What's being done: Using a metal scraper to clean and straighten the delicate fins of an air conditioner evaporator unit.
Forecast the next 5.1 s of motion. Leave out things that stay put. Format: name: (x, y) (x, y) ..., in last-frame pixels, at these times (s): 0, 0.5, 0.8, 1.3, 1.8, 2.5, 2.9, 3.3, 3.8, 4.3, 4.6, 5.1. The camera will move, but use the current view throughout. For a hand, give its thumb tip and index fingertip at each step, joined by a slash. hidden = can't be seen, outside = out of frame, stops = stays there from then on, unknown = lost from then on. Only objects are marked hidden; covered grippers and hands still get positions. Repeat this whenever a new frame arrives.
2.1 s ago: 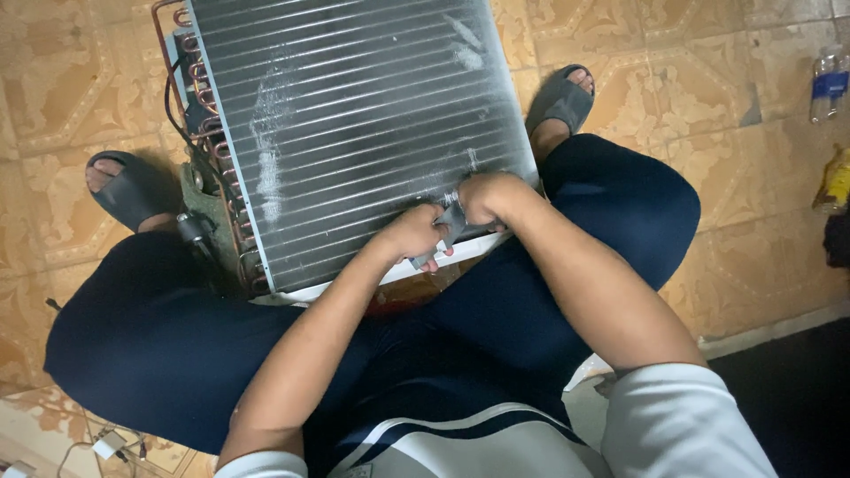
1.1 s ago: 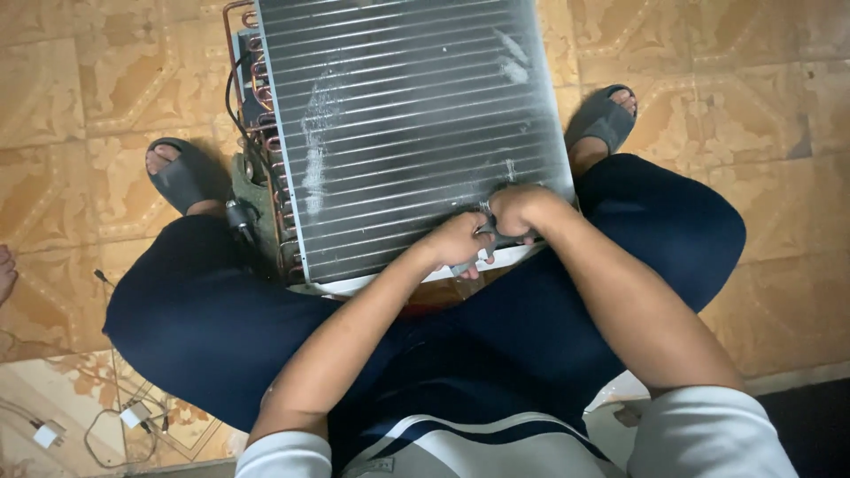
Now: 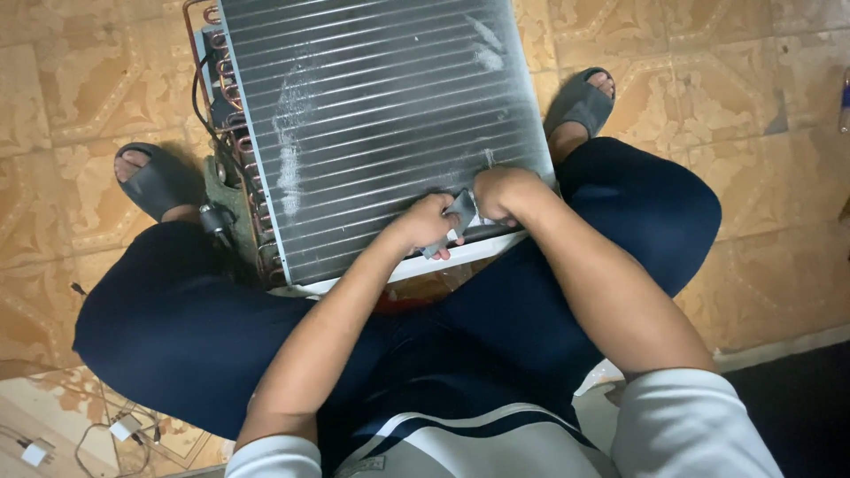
bent metal scraper with white label: (456, 220) (457, 221) (458, 226) (450, 213) (454, 216) (458, 209) (455, 204) (446, 203) stops
flat grey metal scraper: hidden hidden hidden hidden hidden (474, 167) (483, 165) (474, 166) (469, 154) (468, 153) (477, 147) (474, 130)
left hand: (455, 217)/(460, 221) (459, 220)/(462, 221) (465, 220)/(473, 219) (450, 212)/(456, 212) (455, 212)/(462, 214) (458, 211)/(460, 210) (463, 206)/(460, 202) (451, 185)/(451, 198) stops
right hand: (497, 211)/(506, 216) (493, 207)/(501, 217) (484, 209)/(488, 219) (492, 198)/(499, 209) (485, 200)/(495, 213) (502, 190)/(513, 203) (509, 184)/(517, 192) (499, 177)/(499, 184) (490, 169)/(481, 146) (491, 165)/(489, 162) (501, 159)/(503, 163) (497, 140)/(504, 149)

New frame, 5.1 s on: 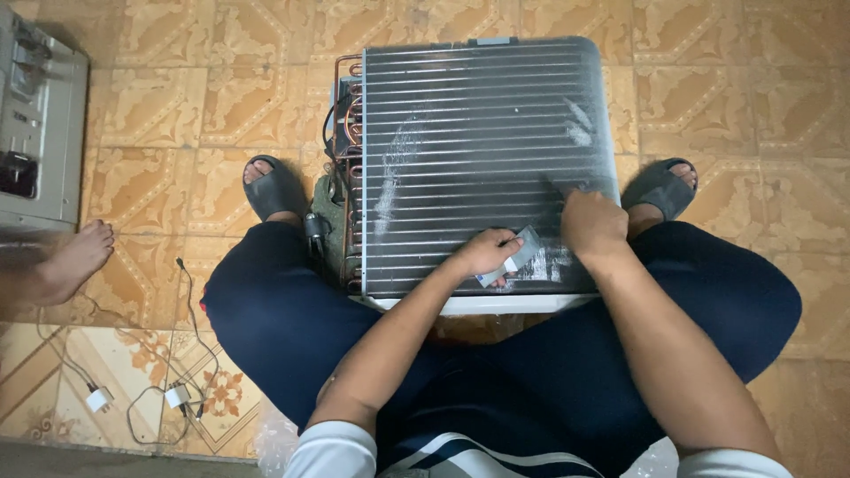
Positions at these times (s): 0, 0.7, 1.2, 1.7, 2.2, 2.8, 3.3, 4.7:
flat grey metal scraper: (554, 195) (546, 205) (563, 193) (533, 199) (537, 204) (543, 203) (531, 204) (546, 218)
right hand: (575, 207)/(579, 216) (562, 220)/(562, 233) (571, 211)/(570, 221) (542, 225)/(546, 199) (555, 212)/(561, 200) (551, 209)/(564, 189) (532, 214)/(545, 188) (568, 237)/(554, 218)

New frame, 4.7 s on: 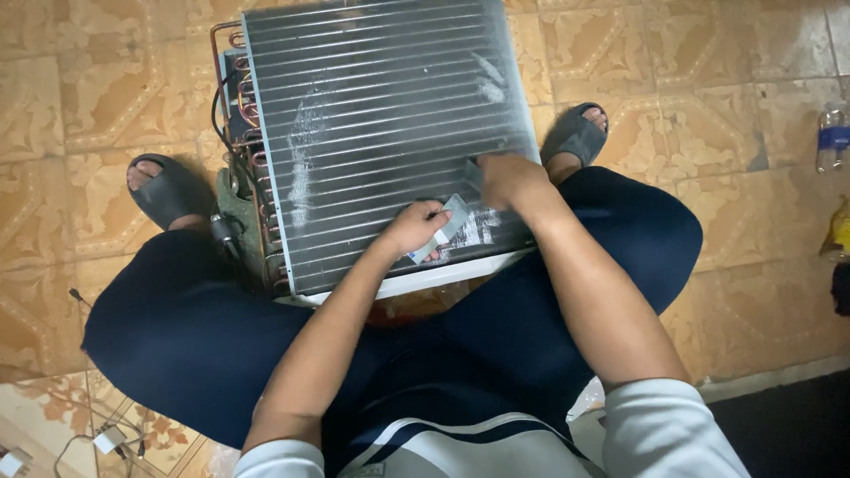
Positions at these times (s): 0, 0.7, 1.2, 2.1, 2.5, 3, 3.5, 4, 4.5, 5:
bent metal scraper with white label: (442, 230) (452, 232) (454, 232) (455, 229) (454, 228) (457, 227) (460, 232) (459, 231) (456, 226) (458, 221)
flat grey metal scraper: (473, 175) hidden hidden hidden hidden hidden hidden hidden (490, 183) hidden
left hand: (446, 215)/(449, 225) (459, 228)/(457, 227) (462, 233)/(461, 232) (460, 228)/(459, 229) (460, 229)/(458, 225) (461, 227)/(459, 226) (464, 231)/(467, 229) (465, 229)/(465, 238) (458, 232)/(455, 224) (468, 234)/(467, 222)
right hand: (497, 192)/(481, 174) (493, 210)/(496, 214) (495, 212)/(499, 221) (493, 214)/(500, 221) (492, 219)/(498, 225) (494, 216)/(499, 223) (492, 218)/(501, 225) (497, 215)/(504, 221) (512, 210)/(505, 194) (493, 218)/(503, 231)

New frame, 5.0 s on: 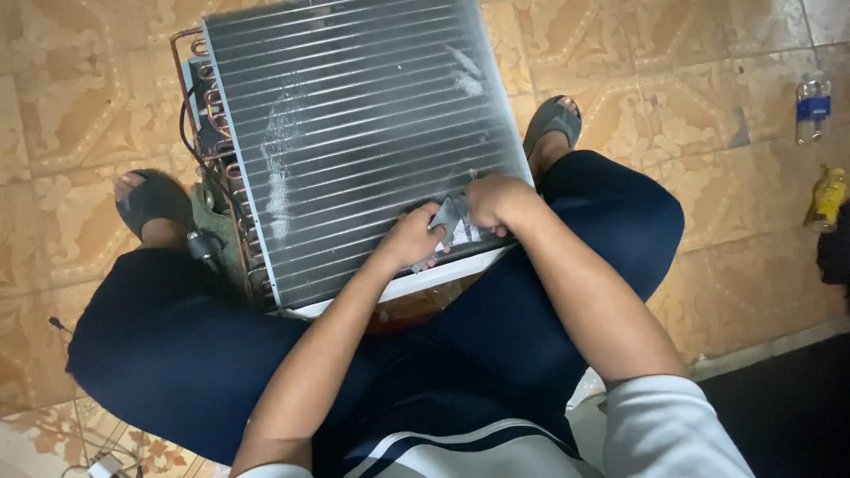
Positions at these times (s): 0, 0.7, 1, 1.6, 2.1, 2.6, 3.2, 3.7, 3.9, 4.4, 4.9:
bent metal scraper with white label: (444, 223) (446, 233) (449, 232) (451, 241) (451, 246) (449, 248) (438, 227) stops
left hand: (454, 236)/(452, 223) (445, 237)/(448, 235) (447, 238)/(449, 232) (449, 243)/(453, 241) (456, 243)/(459, 236) (457, 241)/(460, 235) (438, 227)/(444, 220) (450, 232)/(447, 221) (448, 233)/(446, 222) (447, 224)/(444, 213) (450, 233)/(452, 226)
right hand: (478, 217)/(490, 230) (485, 220)/(492, 231) (482, 222)/(490, 231) (480, 231)/(496, 240) (473, 234)/(490, 240) (472, 234)/(485, 237) (480, 214)/(488, 225) stops

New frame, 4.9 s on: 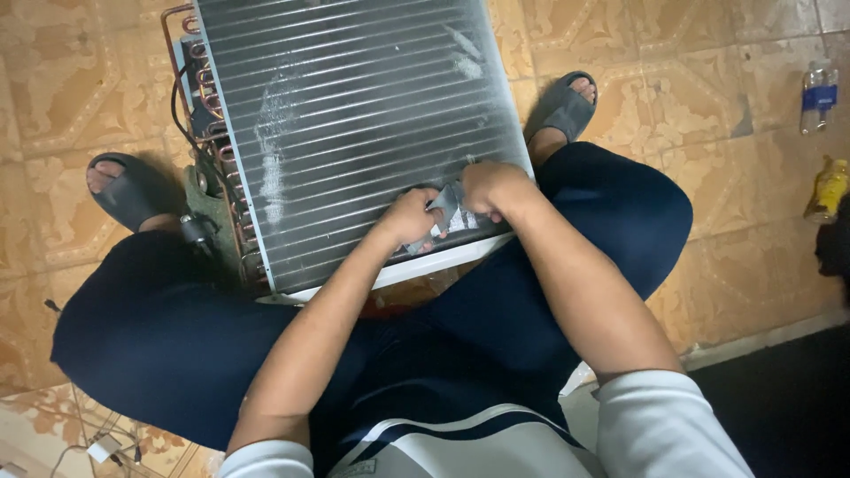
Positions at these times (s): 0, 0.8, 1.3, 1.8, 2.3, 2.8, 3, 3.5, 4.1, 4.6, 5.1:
bent metal scraper with white label: (441, 211) (433, 209) (396, 212) (396, 212) (396, 212) (396, 212) (396, 212) (396, 212) (396, 209) (391, 206) (380, 206)
flat grey metal scraper: hidden hidden (454, 170) (450, 184) (450, 172) (467, 182) (470, 177) (459, 173) (455, 172) (456, 172) (451, 167)
left hand: (450, 221)/(452, 215) (427, 212)/(418, 197) (545, 341)/(547, 332) (513, 446)/(522, 447) (459, 341)/(460, 334) (378, 271)/(372, 252) (364, 221)/(363, 207) (365, 211)/(372, 199) (357, 219)/(372, 187) (360, 210)/(372, 196) (354, 211)/(364, 197)
right hand: (475, 198)/(485, 211) (481, 196)/(489, 210) (483, 186)/(474, 172) (479, 193)/(465, 177) (481, 195)/(479, 183) (501, 191)/(484, 177) (501, 199)/(493, 189) (481, 183)/(464, 163) (474, 184)/(464, 165) (473, 182)/(461, 156) (475, 187)/(460, 154)

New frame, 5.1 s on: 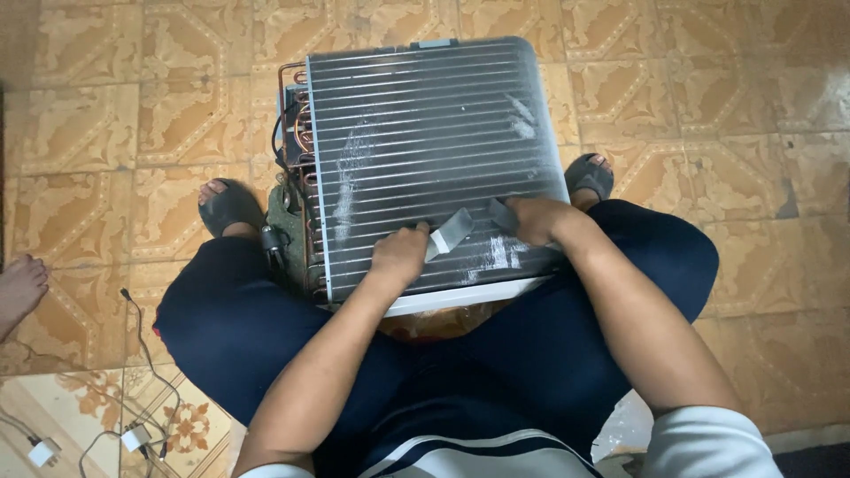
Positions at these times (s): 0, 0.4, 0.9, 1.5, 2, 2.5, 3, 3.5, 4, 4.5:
left hand: (414, 245)/(422, 235) (421, 256)/(417, 236) (413, 243)/(413, 239) (412, 250)/(420, 231) (447, 257)/(439, 256) (422, 252)/(425, 226) (437, 250)/(439, 236) (429, 254)/(441, 241) (427, 254)/(440, 240) (435, 257)/(447, 246)
right hand: (525, 233)/(511, 206) (503, 239)/(496, 199) (508, 226)/(514, 188) (518, 237)/(507, 205) (514, 240)/(515, 223) (501, 217)/(506, 216) (502, 226)/(510, 221) (513, 230)/(529, 236) (517, 235)/(526, 246) (538, 237)/(538, 242)

